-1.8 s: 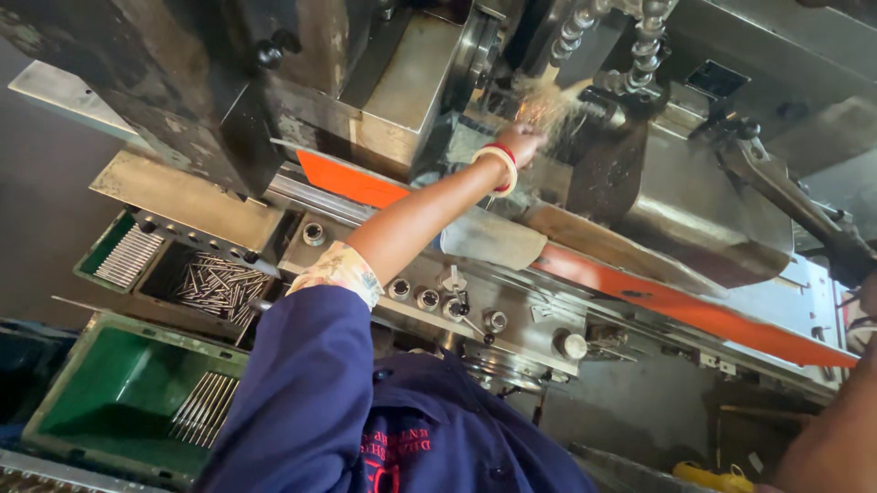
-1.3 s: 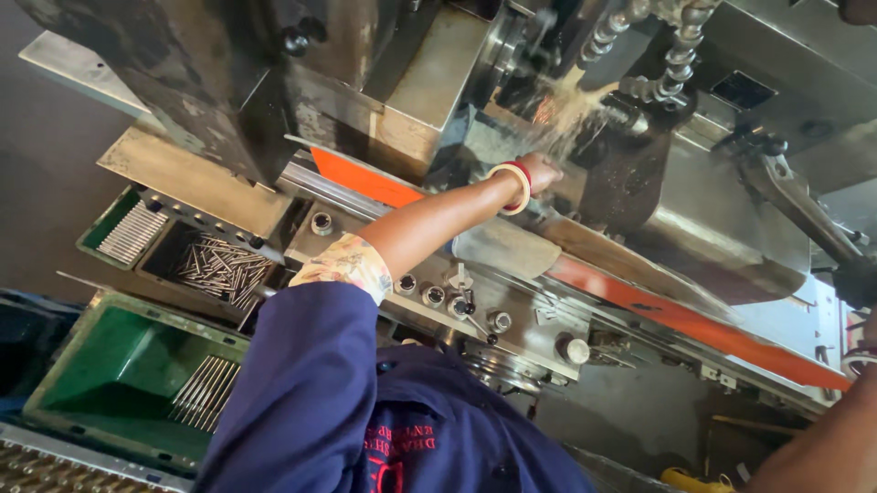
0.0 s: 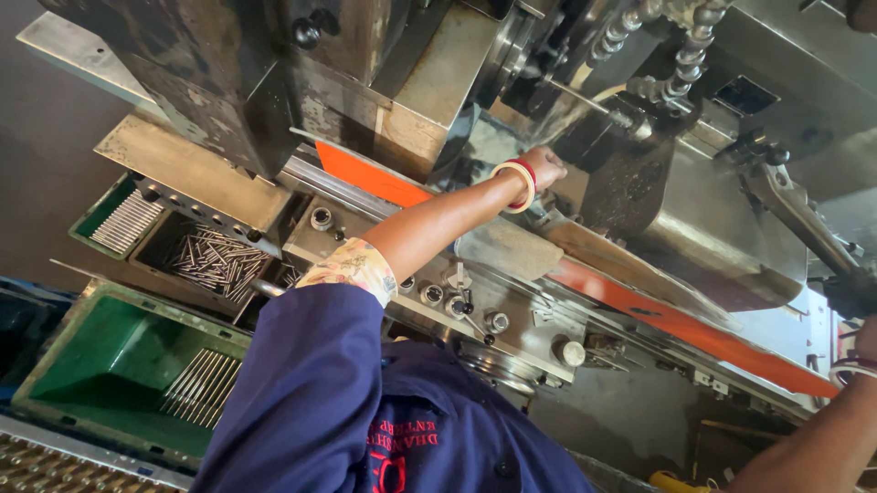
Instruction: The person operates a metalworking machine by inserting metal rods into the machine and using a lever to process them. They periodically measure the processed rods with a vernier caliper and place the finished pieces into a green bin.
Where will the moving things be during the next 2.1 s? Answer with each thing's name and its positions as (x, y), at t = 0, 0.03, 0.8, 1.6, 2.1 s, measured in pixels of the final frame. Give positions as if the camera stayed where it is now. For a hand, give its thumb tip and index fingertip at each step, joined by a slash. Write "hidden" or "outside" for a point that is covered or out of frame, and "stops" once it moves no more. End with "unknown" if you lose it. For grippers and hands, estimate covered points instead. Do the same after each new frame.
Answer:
small metal clamp with screw: (528, 68) (528, 68) (528, 68) (546, 85) (548, 64)
left hand: (565, 170)/(560, 167) (565, 168)/(560, 167) (586, 79)/(582, 96) (566, 80)/(576, 97) (559, 81)/(561, 89)
right hand: outside/(860, 293) outside/(861, 293) outside outside (869, 318)/(872, 339)

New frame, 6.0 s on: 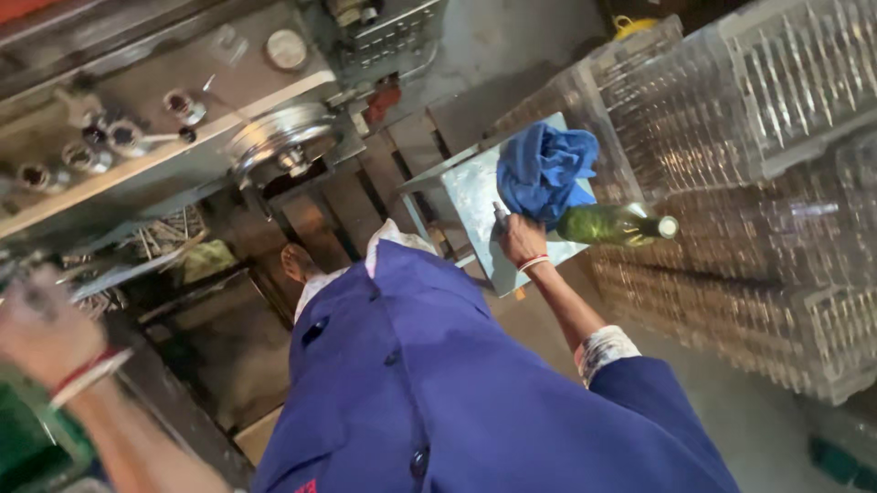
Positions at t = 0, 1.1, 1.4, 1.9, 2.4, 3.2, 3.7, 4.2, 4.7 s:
silver micrometer: (500, 214) (405, 211) (407, 211) (408, 212) (404, 214) (398, 217) (389, 213) (382, 208) (382, 209)
steel rod: hidden (347, 260) (355, 262) (353, 263) (349, 268) (343, 267) (349, 263) (367, 262) (368, 263)
small metal clamp with screw: hidden (279, 214) (285, 213) (283, 215) (277, 221) (267, 217) (274, 217) (302, 215) (303, 214)
left hand: (56, 266)/(66, 266) (291, 219)/(286, 208) (298, 221)/(288, 207) (296, 224)/(290, 211) (291, 229)/(285, 216) (281, 223)/(288, 222) (286, 220)/(296, 221) (312, 219)/(317, 222) (313, 219)/(318, 220)
right hand: (506, 232)/(511, 224) (430, 178)/(401, 162) (428, 180)/(394, 159) (431, 176)/(393, 164) (427, 178)/(391, 173) (414, 180)/(385, 176) (410, 177)/(377, 169) (401, 171)/(367, 156) (403, 171)/(370, 163)

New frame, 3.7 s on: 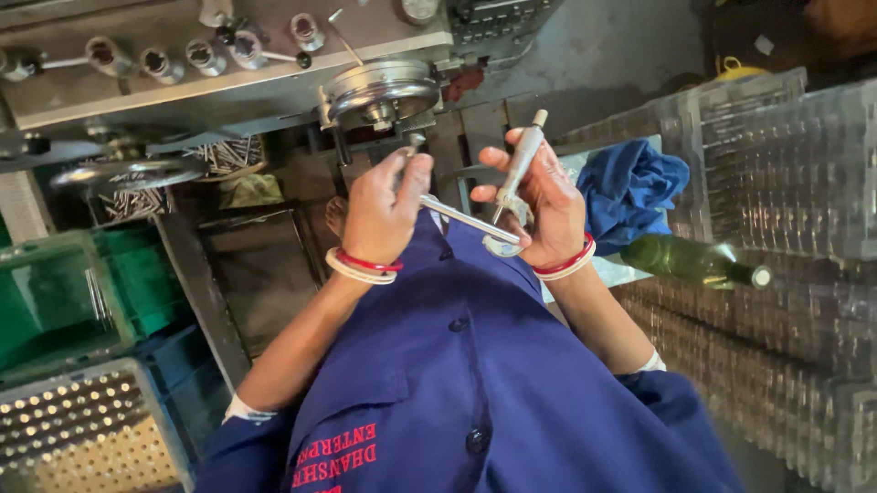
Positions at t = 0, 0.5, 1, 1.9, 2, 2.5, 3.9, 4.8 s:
silver micrometer: (513, 182) (505, 176) (506, 176) (492, 169) (489, 170) (496, 174) (489, 174) (485, 178)
steel rod: (466, 219) (484, 223) (486, 224) (476, 215) (474, 217) (483, 224) (483, 227) (490, 241)
small metal clamp with screw: (410, 153) (435, 159) (437, 159) (423, 153) (422, 153) (428, 157) (431, 160) (439, 177)
left hand: (425, 159)/(424, 164) (449, 165)/(443, 171) (451, 166)/(445, 169) (436, 157)/(434, 168) (436, 158)/(433, 168) (442, 165)/(437, 171) (441, 167)/(441, 169) (452, 186)/(439, 176)
right hand: (548, 152)/(516, 134) (538, 143)/(508, 120) (542, 143)/(510, 127) (527, 137)/(498, 129) (528, 134)/(498, 130) (534, 136)/(504, 126) (522, 140)/(492, 134) (520, 136)/(489, 134)

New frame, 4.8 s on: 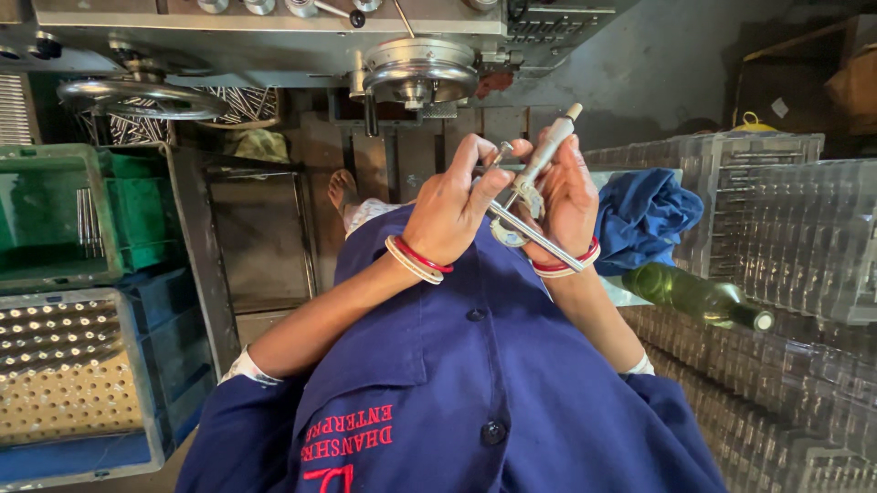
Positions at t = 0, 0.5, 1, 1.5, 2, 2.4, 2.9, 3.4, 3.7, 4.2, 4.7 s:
steel rod: (532, 234) (525, 236) (514, 238) (230, 150) outside outside outside outside outside outside hidden
small metal clamp with screw: (493, 160) (490, 162) (478, 163) (166, 184) outside outside outside outside outside outside hidden
thin L-shaped hex key: (404, 18) (404, 18) (404, 18) (404, 18) (404, 18) (298, 59) (121, 127) outside outside outside (7, 234)
left hand: (507, 172)/(491, 160) (493, 169)/(482, 168) (479, 166)/(474, 166) (197, 173)/(174, 182) outside outside outside outside outside outside (8, 362)/(36, 371)
right hand: (578, 136)/(547, 128) (569, 149)/(541, 136) (565, 164)/(539, 147) (566, 216)/(579, 207) (504, 116)/(507, 110) outside (142, 26)/outside outside outside outside (11, 211)/(8, 212)

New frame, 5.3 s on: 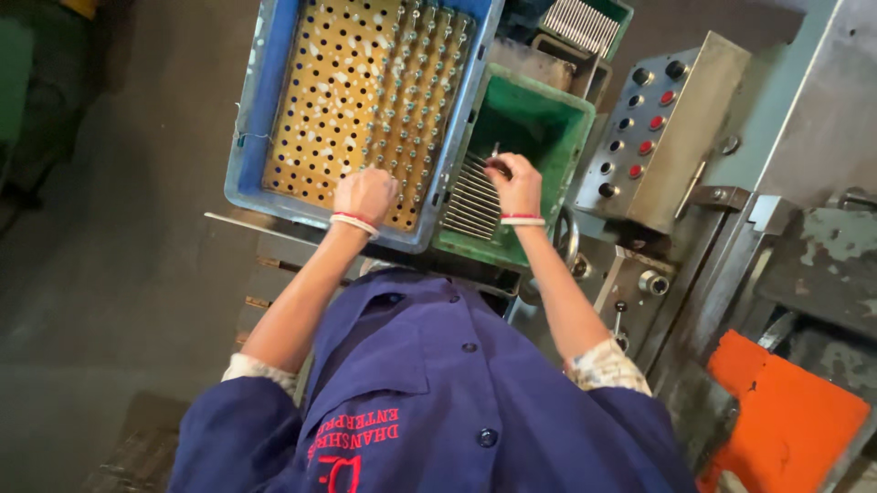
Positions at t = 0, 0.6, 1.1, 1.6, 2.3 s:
steel rod: hidden (478, 228) (524, 207) (528, 251) (544, 306)
small metal clamp with screw: hidden (455, 202) (526, 208) (529, 261) (541, 317)
thin L-shaped hex key: (495, 153) (524, 262) (564, 292) (611, 328) (526, 351)
left hand: (394, 180)/(381, 190) (457, 183)/(463, 197) (553, 218)/(549, 202) (558, 271)/(528, 277) (561, 332)/(550, 333)
right hand: (485, 171)/(491, 159) (517, 260)/(526, 263) (527, 296)/(533, 293) (538, 330)/(549, 324) (515, 352)/(505, 373)

